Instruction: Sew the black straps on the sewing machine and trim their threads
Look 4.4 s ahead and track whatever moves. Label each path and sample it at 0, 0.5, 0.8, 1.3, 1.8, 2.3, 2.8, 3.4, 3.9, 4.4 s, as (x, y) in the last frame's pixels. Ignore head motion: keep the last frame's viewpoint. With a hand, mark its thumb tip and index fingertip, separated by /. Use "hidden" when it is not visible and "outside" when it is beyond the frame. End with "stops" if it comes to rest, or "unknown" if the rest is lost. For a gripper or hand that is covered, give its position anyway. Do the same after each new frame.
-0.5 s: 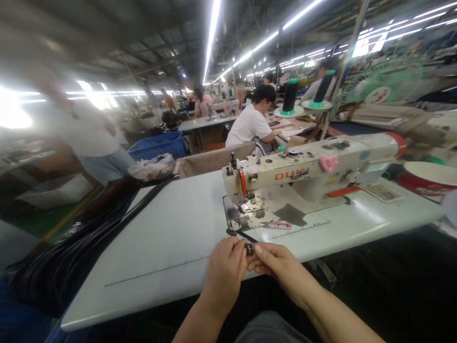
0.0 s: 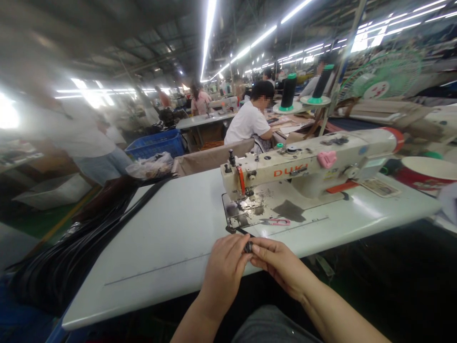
metal bobbin case: (248, 248) (237, 234) (234, 227) (231, 227) (232, 226) (229, 226) (230, 241) (238, 252) (231, 244) (241, 260)
empty metal bobbin: hidden (261, 235) (290, 202) (292, 152) hidden hidden hidden hidden hidden hidden
silver bobbin wound with thread: hidden hidden hidden hidden hidden (261, 165) (235, 253) (239, 251) (231, 244) (240, 261)
left hand: (246, 254)/(250, 237) (235, 236)/(236, 224) (233, 231)/(233, 219) (228, 228)/(231, 220) (229, 226)/(232, 220) (228, 228)/(230, 220) (229, 246)/(233, 233) (238, 257)/(239, 235) (231, 243)/(233, 231) (239, 257)/(238, 255)
right hand: (252, 246)/(244, 242) (263, 232)/(259, 227) (291, 201)/(288, 199) (292, 149)/(297, 150) (289, 145)/(292, 148) (263, 167)/(261, 162) (234, 253)/(236, 258) (242, 244)/(241, 260) (245, 237)/(253, 253) (235, 243)/(250, 255)

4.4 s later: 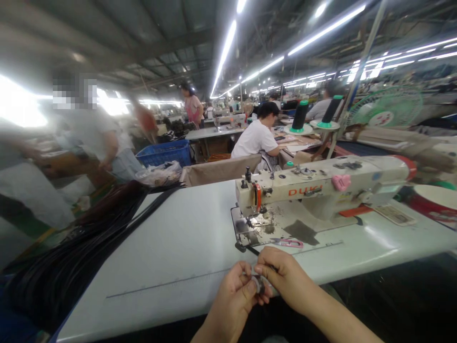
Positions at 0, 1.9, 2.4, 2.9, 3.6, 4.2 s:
metal bobbin case: (258, 284) hidden (261, 320) (278, 311) (309, 296) (274, 265)
silver bobbin wound with thread: (257, 284) hidden (262, 319) (280, 311) (311, 297) (274, 263)
right hand: (252, 263)/(266, 279) (309, 168)/(299, 165) (322, 166)/(305, 162) (389, 190)/(333, 177) (319, 231)/(291, 220) (319, 231)/(298, 222)

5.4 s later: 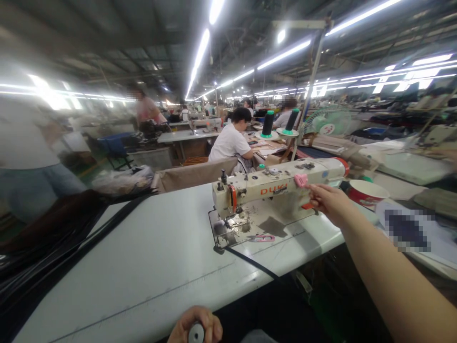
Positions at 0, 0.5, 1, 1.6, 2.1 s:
metal bobbin case: hidden hidden (231, 296) (236, 283) (233, 285)
silver bobbin wound with thread: hidden hidden (232, 295) (237, 282) (234, 285)
right hand: (306, 184)/(306, 189) (289, 170)/(288, 173) (277, 169)/(277, 169) (275, 164)/(274, 165) (277, 167)/(276, 171)

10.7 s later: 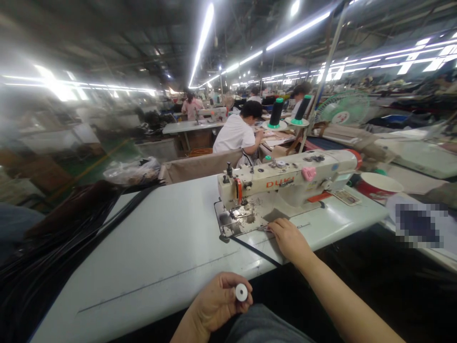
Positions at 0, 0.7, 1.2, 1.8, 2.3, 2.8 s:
metal bobbin case: (241, 293) (242, 298) (242, 298) (217, 223) (222, 220) (220, 230)
silver bobbin wound with thread: (241, 293) (242, 296) (242, 297) (217, 221) (222, 218) (219, 229)
pink thread snips: (266, 229) (287, 171) (287, 175) (246, 245) (242, 248) (254, 247)
left hand: (237, 293)/(247, 288) (237, 297)/(247, 290) (237, 297)/(249, 291) (215, 222)/(220, 218) (220, 220)/(224, 215) (218, 231)/(223, 225)
right hand: (272, 228)/(267, 228) (289, 176)/(294, 177) (285, 179)/(290, 185) (248, 244)/(258, 253) (240, 248)/(247, 255) (246, 246)/(260, 251)

